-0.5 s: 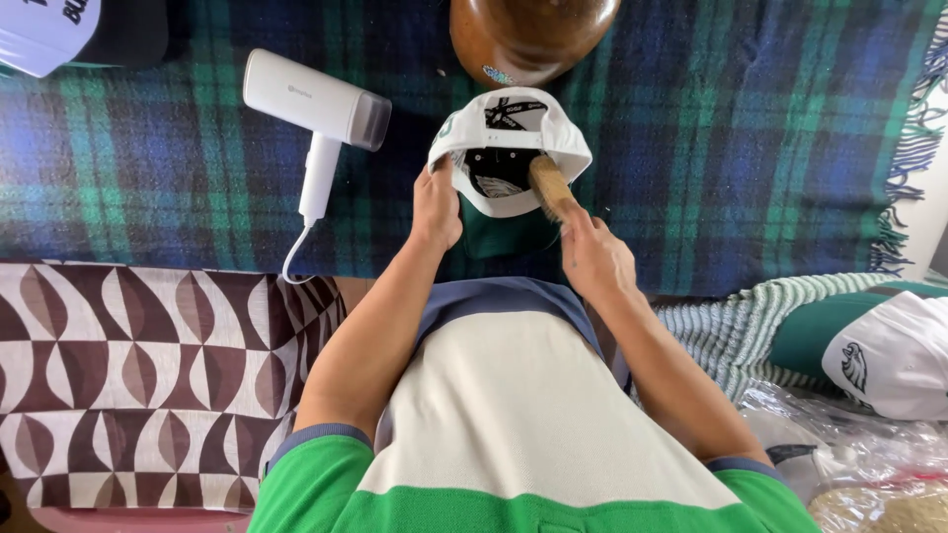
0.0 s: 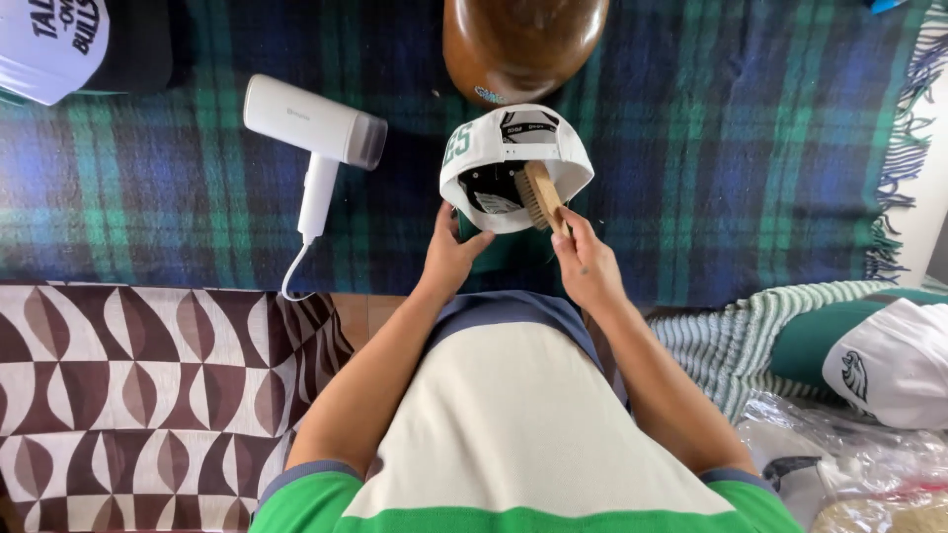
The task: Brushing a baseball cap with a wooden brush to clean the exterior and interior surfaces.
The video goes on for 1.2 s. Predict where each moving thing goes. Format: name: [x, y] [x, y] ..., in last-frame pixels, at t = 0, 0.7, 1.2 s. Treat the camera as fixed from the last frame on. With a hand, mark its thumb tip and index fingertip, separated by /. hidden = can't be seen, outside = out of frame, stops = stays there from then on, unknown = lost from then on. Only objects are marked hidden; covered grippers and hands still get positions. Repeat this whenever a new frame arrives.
white and green baseball cap: [514, 172] [524, 195] [522, 181]
wooden brush: [545, 197] [575, 174] [505, 211]
left hand: [485, 234]/[444, 200] [469, 244]/[468, 242] [461, 218]/[444, 236]
right hand: [555, 237]/[559, 210] [577, 211]/[585, 189] [533, 248]/[527, 236]

